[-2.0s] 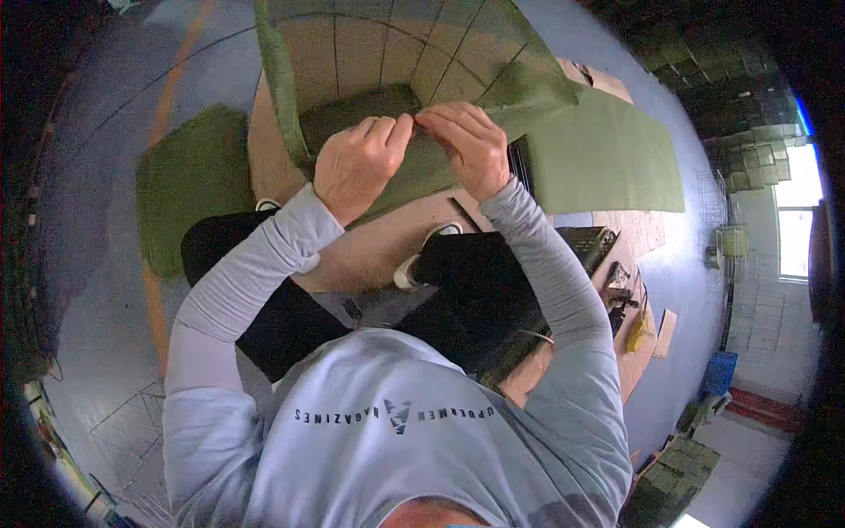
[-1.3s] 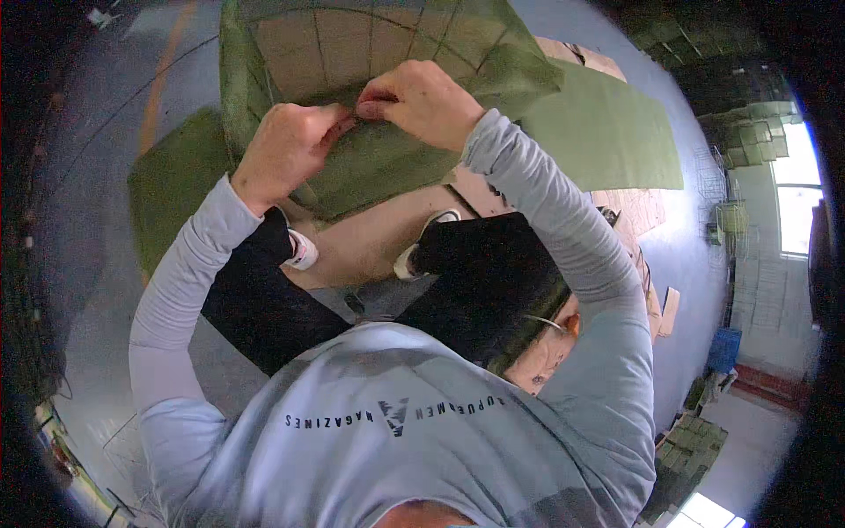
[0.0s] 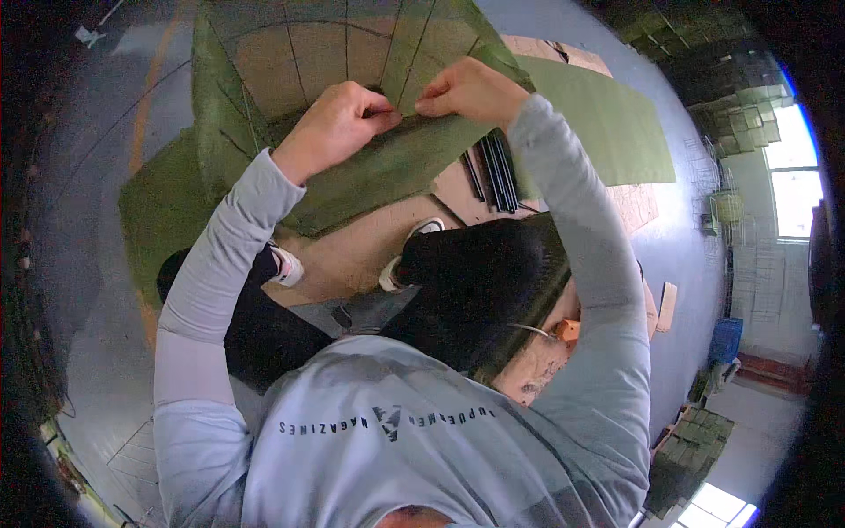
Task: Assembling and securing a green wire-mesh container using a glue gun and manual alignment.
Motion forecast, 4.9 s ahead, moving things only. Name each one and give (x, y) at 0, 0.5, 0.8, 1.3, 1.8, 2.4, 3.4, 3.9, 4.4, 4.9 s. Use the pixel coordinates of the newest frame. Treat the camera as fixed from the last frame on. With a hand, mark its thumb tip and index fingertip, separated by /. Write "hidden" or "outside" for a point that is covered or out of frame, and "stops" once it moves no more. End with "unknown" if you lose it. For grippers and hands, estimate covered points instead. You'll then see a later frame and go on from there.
green fabric-covered wire-mesh container: (346, 100) (346, 85) (343, 93) (340, 97) (345, 95) (345, 95) (340, 98) (327, 105) (358, 98) (353, 110)
left hand: (393, 120)/(386, 115) (433, 123)/(431, 113) (437, 109)/(428, 105) (428, 97)/(430, 84) (439, 112)/(433, 107) (441, 114)/(439, 108) (449, 107)/(440, 104) (356, 147)/(358, 130) (454, 151)/(446, 149) (326, 216)/(318, 203)
right hand: (423, 107)/(425, 103) (483, 129)/(478, 109) (472, 108)/(464, 95) (499, 75)/(497, 62) (462, 118)/(451, 105) (478, 112)/(465, 95) (468, 115)/(456, 105) (414, 128)/(412, 120) (459, 109)/(457, 106) (410, 163)/(407, 149)

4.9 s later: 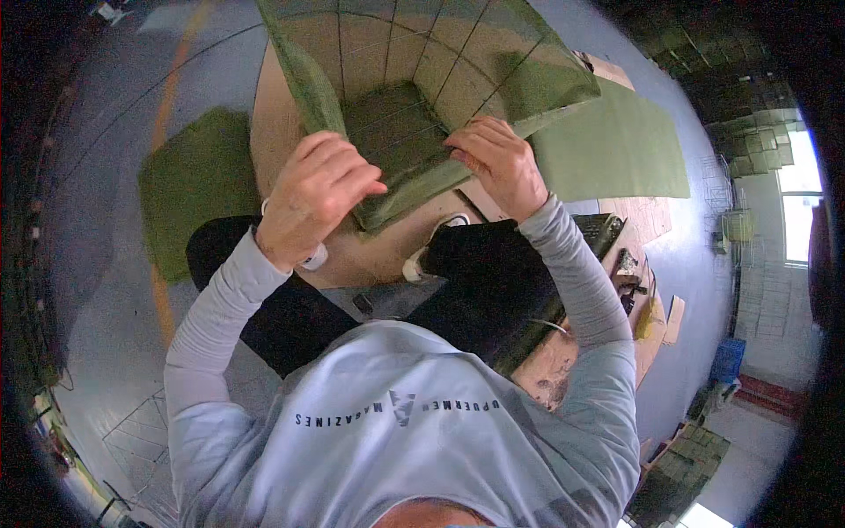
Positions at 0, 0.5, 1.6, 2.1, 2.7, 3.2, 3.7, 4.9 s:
green fabric-covered wire-mesh container: (412, 92) (419, 78) (415, 80) (413, 86) (425, 93) (414, 89) (376, 104) (368, 119)
left hand: (377, 190)/(373, 175) (393, 196)/(390, 168) (441, 194)/(457, 168) (410, 147)/(421, 136) (475, 148)/(469, 144) (425, 153)/(429, 137) (450, 180)/(435, 178) (382, 155)/(377, 131)
right hand: (458, 149)/(456, 136) (503, 140)/(499, 127) (475, 173)/(484, 138) (460, 189)/(472, 178) (495, 172)/(508, 175) (474, 163)/(472, 151) (474, 171)/(469, 160) (431, 168)/(428, 148)

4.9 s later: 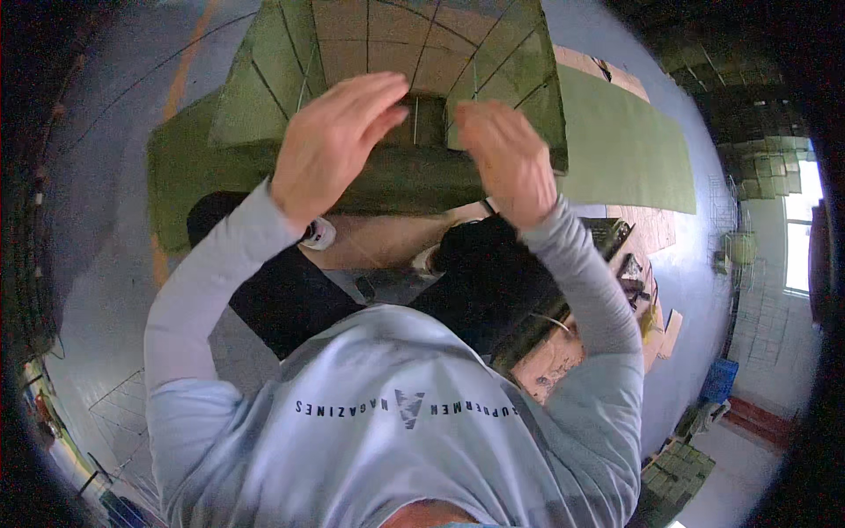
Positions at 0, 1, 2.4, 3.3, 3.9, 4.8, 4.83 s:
green fabric-covered wire-mesh container: (399, 92) (380, 89) (384, 90) (371, 96) (373, 98) (386, 94) (388, 95)
left hand: (411, 128)/(408, 105) (360, 157)/(367, 131) (432, 146)/(420, 138) (421, 144)/(406, 143) (431, 151)/(418, 147) (460, 160)/(445, 154) (462, 161)/(446, 155)
right hand: (456, 148)/(455, 128) (425, 162)/(413, 144) (458, 130)/(454, 125) (449, 139)/(434, 134) (456, 154)/(451, 139) (492, 153)/(483, 143) (492, 152)/(483, 145)

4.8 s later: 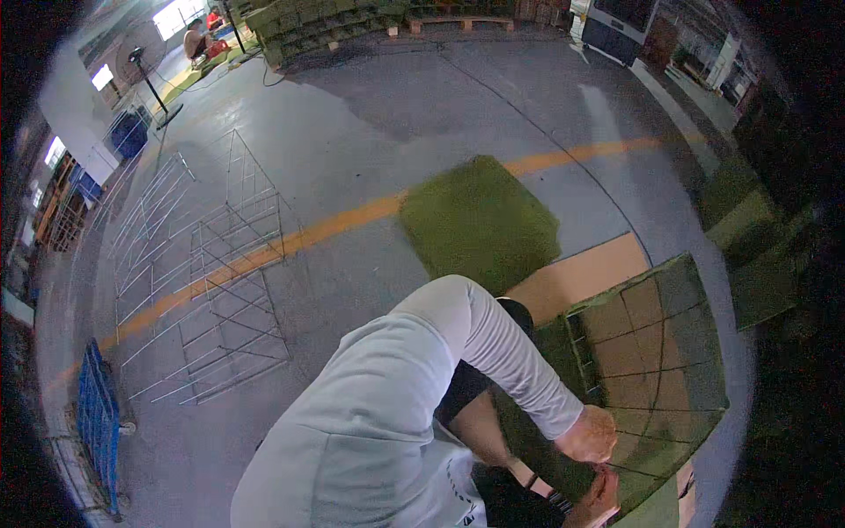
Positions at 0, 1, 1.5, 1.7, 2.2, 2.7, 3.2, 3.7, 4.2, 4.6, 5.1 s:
green fabric-covered wire-mesh container: (614, 389) (639, 382) (654, 374) (653, 375) (643, 401) (633, 399) (635, 401) (626, 402) (626, 382) (627, 385) (623, 379)
left hand: (587, 459)/(586, 447) (583, 463)/(584, 459) (586, 445)/(603, 441) (592, 444)/(608, 440) (559, 476)/(590, 475) (524, 490)/(547, 494) (556, 460)/(583, 459) (592, 460)/(594, 435) (580, 436)/(580, 420) (585, 436)/(612, 412) (578, 405)/(569, 388)
right hand: (605, 474)/(605, 466) (583, 468)/(591, 458) (592, 466)/(602, 457) (588, 458)/(594, 453) (602, 466)/(612, 463) (600, 483)/(610, 479) (584, 466)/(604, 459) (608, 463)/(607, 455) (593, 471)/(599, 467) (581, 452)/(603, 439) (585, 437)/(589, 439)

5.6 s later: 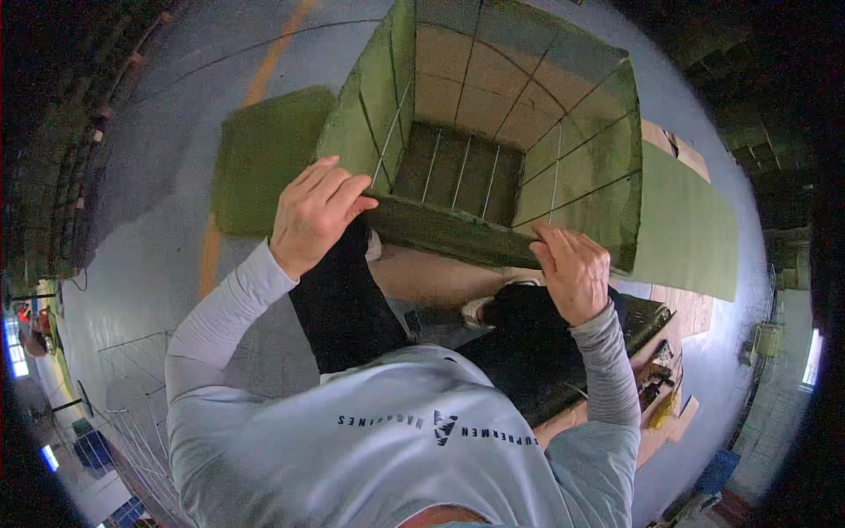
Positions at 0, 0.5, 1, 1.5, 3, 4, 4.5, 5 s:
green fabric-covered wire-mesh container: (478, 135) (487, 128) (505, 132) (493, 136) (476, 142) (474, 142) (476, 138) (494, 128)
left hand: (367, 202)/(364, 178) (325, 93)/(317, 95) (334, 86)/(306, 95) (353, 71)/(328, 72) (360, 88)/(350, 72) (350, 91)/(343, 70) stops
right hand: (537, 247)/(545, 228) (529, 239)/(546, 224) (513, 237)/(535, 219) (559, 231)/(560, 220) (641, 206)/(650, 226) (627, 261)/(645, 282) (631, 234)/(648, 259) (633, 168)/(648, 195)

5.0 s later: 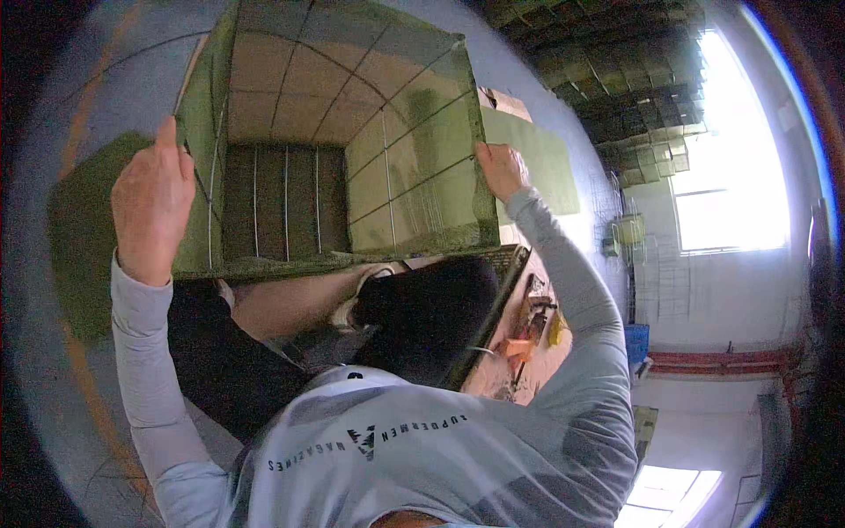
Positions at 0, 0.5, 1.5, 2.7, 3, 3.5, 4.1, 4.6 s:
green fabric-covered wire-mesh container: (327, 145) (329, 134) (318, 147) (334, 147) (325, 148) (323, 151) (355, 158) (352, 165)
left hand: (175, 149)/(166, 122) (176, 143)/(169, 133) (164, 135)/(145, 160) (179, 105)/(159, 130) (171, 125)/(157, 143) (185, 107)/(162, 121) (170, 164)/(131, 146) (372, 270)/(363, 234)
right hand: (471, 146)/(487, 165) (464, 115)/(476, 128) (457, 97)/(453, 101) (451, 112)/(455, 118) (450, 118)/(455, 121) (459, 125)/(458, 121) (459, 163)/(472, 174) (474, 209)/(485, 220)

